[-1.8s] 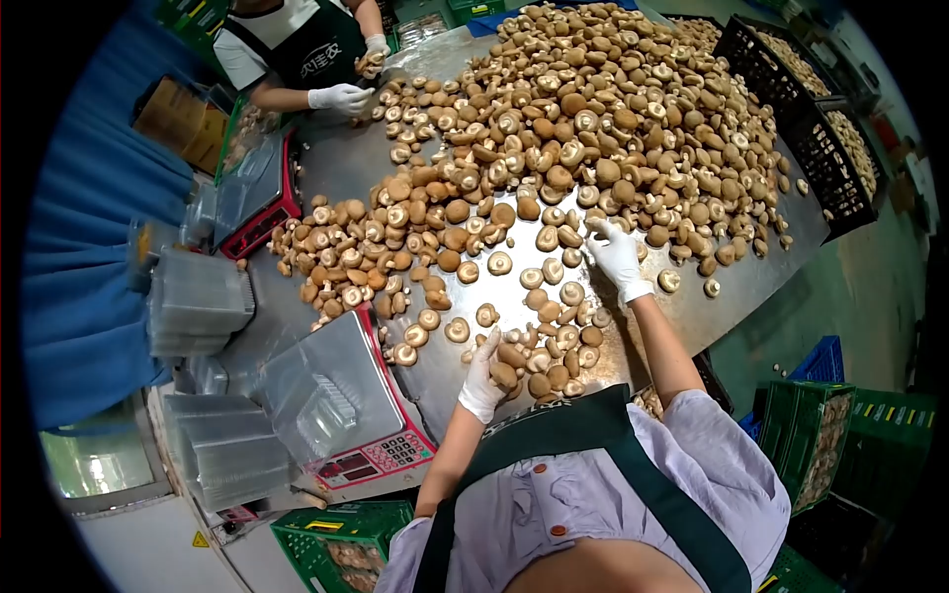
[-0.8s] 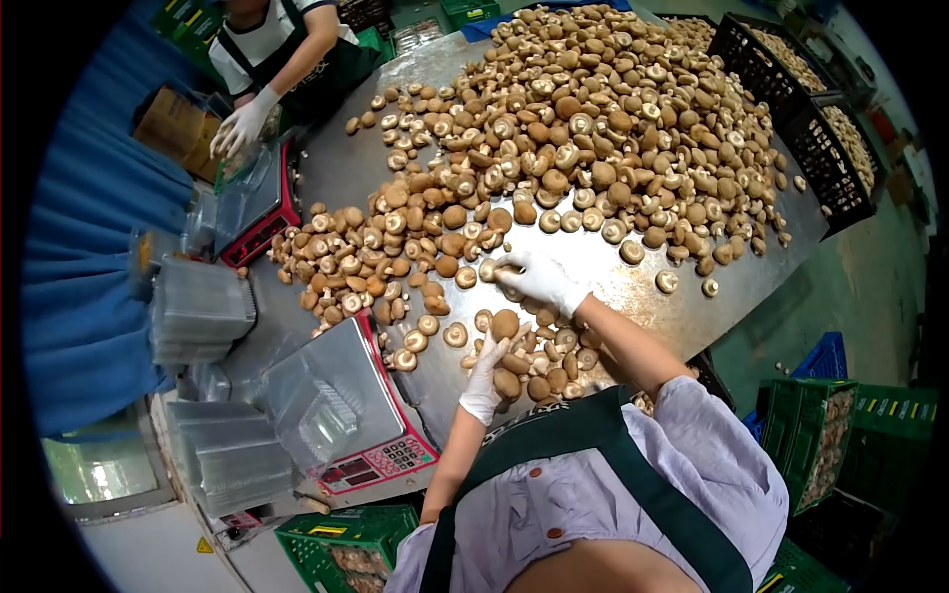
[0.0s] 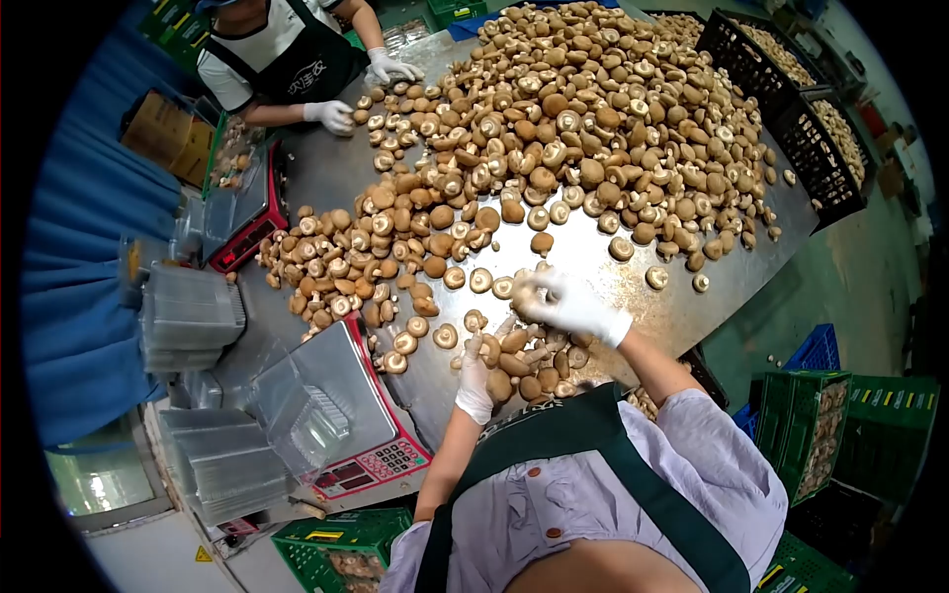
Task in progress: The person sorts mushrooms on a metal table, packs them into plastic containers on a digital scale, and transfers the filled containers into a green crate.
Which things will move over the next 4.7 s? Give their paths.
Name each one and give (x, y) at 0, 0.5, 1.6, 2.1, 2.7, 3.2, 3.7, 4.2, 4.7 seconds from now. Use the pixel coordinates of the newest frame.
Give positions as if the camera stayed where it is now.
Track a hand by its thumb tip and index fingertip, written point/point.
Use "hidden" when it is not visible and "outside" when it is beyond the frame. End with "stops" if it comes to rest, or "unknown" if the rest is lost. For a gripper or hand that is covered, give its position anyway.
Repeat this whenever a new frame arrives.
handful of brown mushrooms: (501, 368) (493, 368) (265, 447) (296, 419) (302, 428) stops
handful of brown mushrooms: hidden hidden hidden hidden hidden (439, 310) (500, 373) stops
left hand: (472, 330)/(513, 328) (466, 337)/(497, 325) (247, 465)/(238, 434) (306, 417)/(297, 413) (444, 270)/(423, 251) (447, 311)/(438, 301) (494, 341)/(504, 334) stops
right hand: (527, 304)/(518, 286) (536, 221)/(533, 210) (524, 308)/(519, 301) (504, 216)/(501, 210) (503, 248)/(497, 224) (508, 289)/(507, 268) (531, 218)/(539, 195) (533, 272)/(525, 247) (542, 219)/(539, 199)

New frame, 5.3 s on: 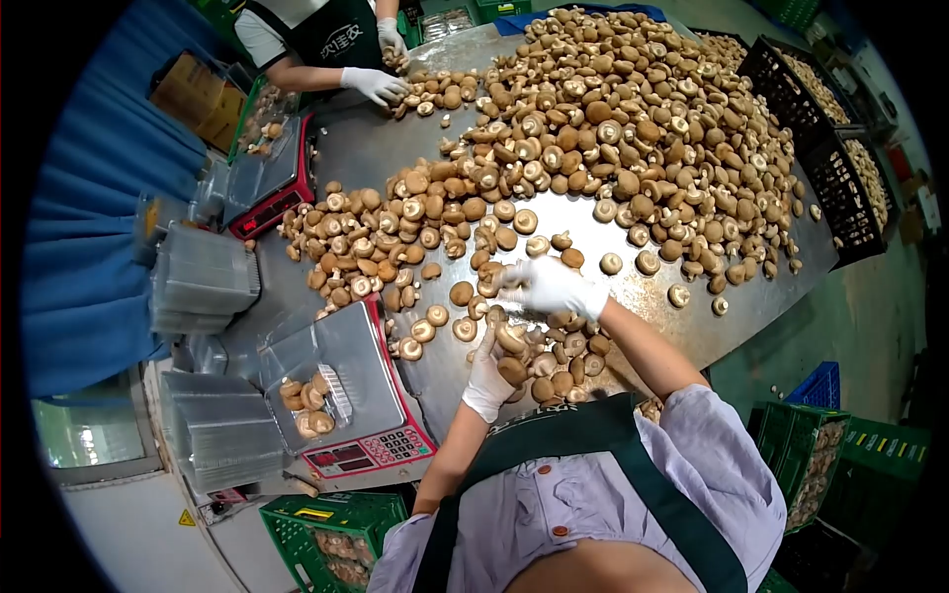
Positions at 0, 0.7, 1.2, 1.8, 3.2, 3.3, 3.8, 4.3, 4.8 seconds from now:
handful of brown mushrooms: (509, 351) (486, 342) (485, 345) (504, 348) (318, 396) (318, 396) (318, 396) hidden hidden
left hand: (488, 325)/(522, 322) (486, 344)/(496, 313) (451, 342)/(472, 324) (471, 343)/(496, 323) (239, 453)/(246, 433) (249, 442)/(249, 430) (293, 408)/(283, 401) (330, 400)/(312, 391) (482, 333)/(447, 307)
right hand: (505, 299)/(498, 284) (499, 303)/(491, 284) (498, 248)/(494, 231) (526, 295)/(492, 297) (534, 308)/(521, 302) (531, 311)/(518, 304) (530, 311)/(516, 307) (458, 230)/(463, 211) (471, 319)/(455, 292)

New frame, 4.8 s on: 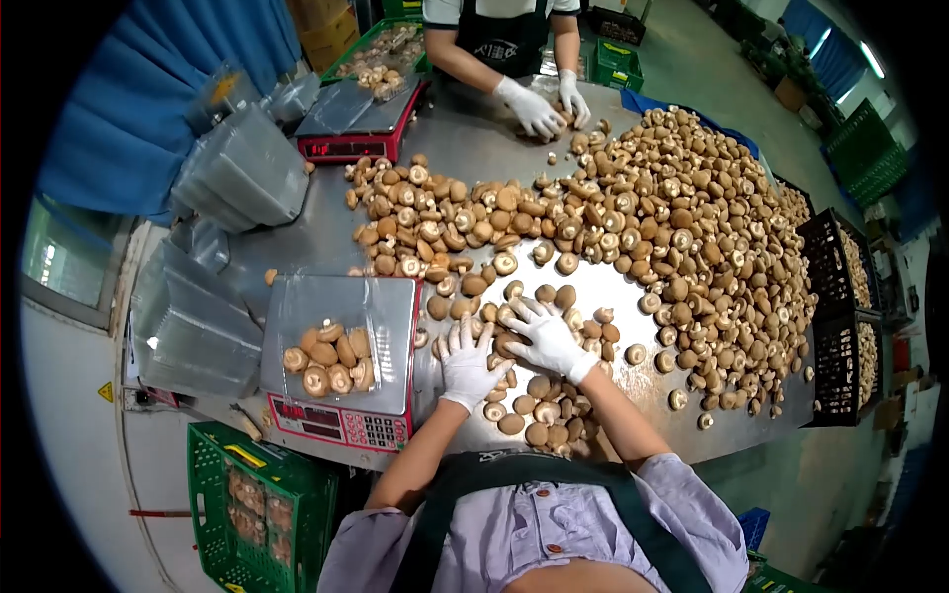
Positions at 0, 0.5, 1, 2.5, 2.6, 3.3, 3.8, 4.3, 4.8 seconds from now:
handful of brown mushrooms: hidden hidden hidden (524, 374) (524, 376) (541, 386) (534, 388) stops
left hand: (509, 362)/(488, 325) (492, 357)/(487, 341) (560, 355)/(566, 327) (533, 352)/(545, 339) (534, 354)/(545, 341) (543, 349)/(569, 353) (538, 370)/(548, 362) (537, 376)/(552, 374) (510, 359)/(551, 367)
right hand: (510, 345)/(506, 315) (572, 350)/(577, 332) (572, 349)/(572, 339) (623, 253)/(637, 245) (618, 265)/(633, 256) (573, 329)/(583, 311) (647, 304)/(662, 290) (646, 359)/(654, 347) (619, 323)/(634, 299)

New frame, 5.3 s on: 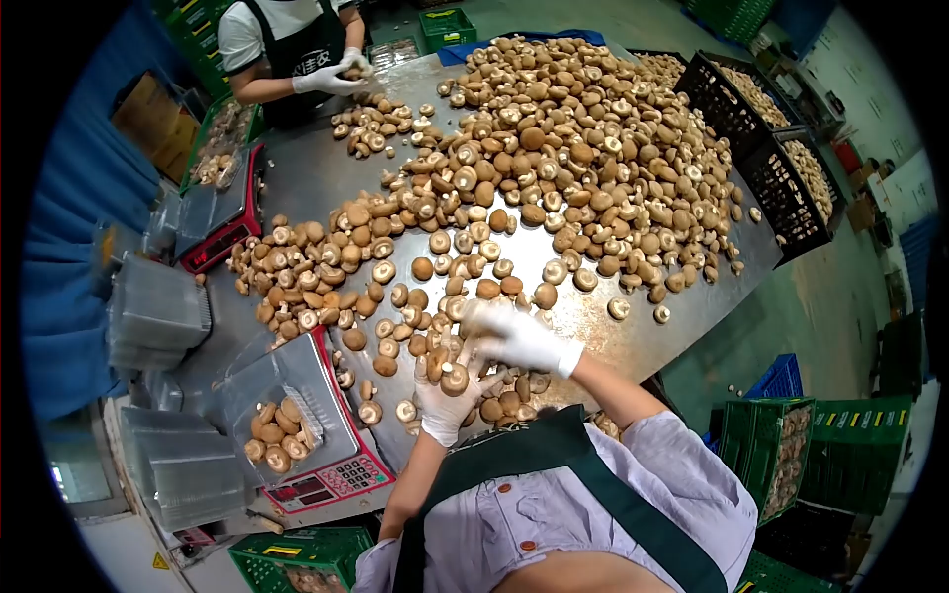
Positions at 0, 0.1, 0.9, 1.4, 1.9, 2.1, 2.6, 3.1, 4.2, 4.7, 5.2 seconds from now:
handful of brown mushrooms: (448, 369) (449, 370) (463, 367) (457, 375) (285, 408) (283, 417) (285, 418) (280, 431) stops
small bunch of brown mushrooms: hidden hidden hidden hidden hidden hidden hidden (202, 458) (167, 489) (144, 463) (156, 466)
left hand: (420, 358)/(457, 332) (421, 360)/(452, 335) (419, 358)/(455, 335) (423, 375)/(452, 346) (293, 444)/(242, 400) (293, 440)/(261, 408) (292, 443)/(270, 418) (173, 483)/(175, 461) (151, 507)/(145, 490) (148, 480)/(137, 470) (200, 444)/(195, 428)
right hand: (479, 349)/(465, 322) (464, 393)/(447, 342) (528, 284)/(521, 271) (473, 345)/(457, 327) (491, 323)/(482, 310) (484, 329)/(476, 317) (486, 359)/(478, 351) (440, 388)/(433, 380) (340, 403)/(336, 394) (310, 407)/(303, 401) (269, 356)/(268, 340)

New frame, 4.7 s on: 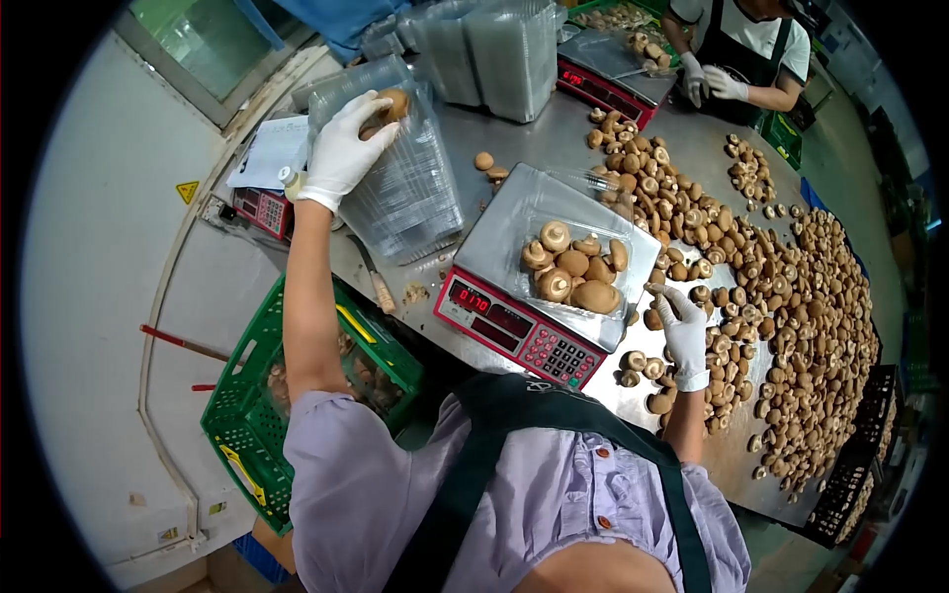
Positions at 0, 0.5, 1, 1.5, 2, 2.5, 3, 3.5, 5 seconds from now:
clear plastic clamshell container: (575, 262) (575, 262) (572, 266) (568, 271) (564, 324) (538, 345) (431, 313) (291, 421) hidden
small bunch of brown mushrooms: (384, 111) (393, 129) stops
left hand: (395, 126)/(385, 103) (516, 186)/(510, 169) (524, 268)/(509, 235) (515, 296)/(514, 287) (517, 286)/(514, 271) (485, 321)/(476, 297) (382, 359)/(373, 320) (265, 439)/(257, 429) (337, 173)/(342, 152)
right hand: (658, 298)/(652, 287) (656, 229)/(651, 215) (637, 303)/(647, 278) (619, 316)/(622, 311) (640, 321)/(642, 314) (602, 333)/(606, 328) (475, 378)/(472, 372) (439, 396)/(437, 397) (536, 390)/(536, 386)

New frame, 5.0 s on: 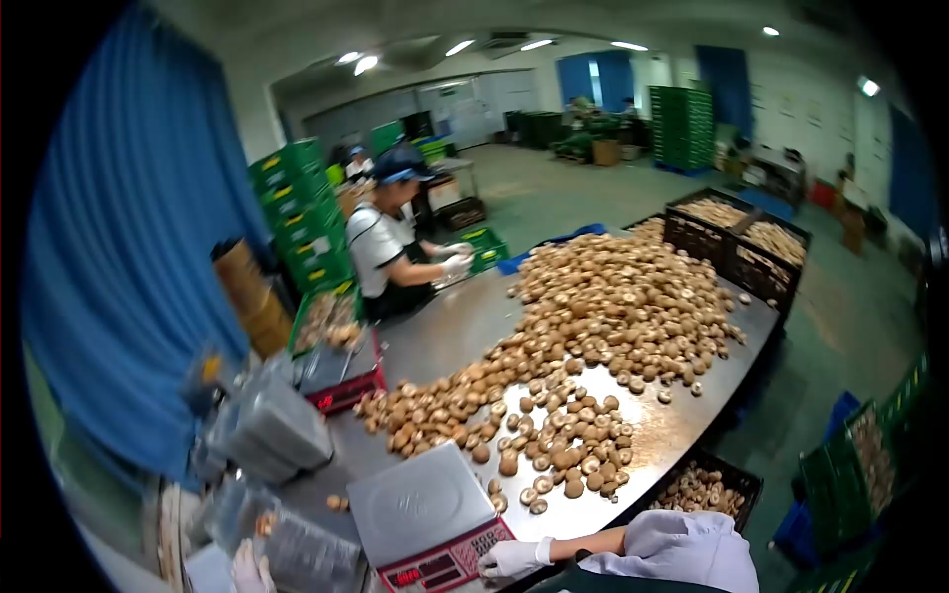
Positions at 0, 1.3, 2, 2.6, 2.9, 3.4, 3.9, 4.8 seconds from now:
clear plastic clamshell container: (258, 522) (258, 522) (246, 516) (246, 521) (222, 499) (331, 460) (472, 470) (502, 458)
small bunch of brown mushrooms: (265, 523) (265, 523) (247, 507) (251, 514) (230, 486) (357, 463) (490, 473) (518, 485)

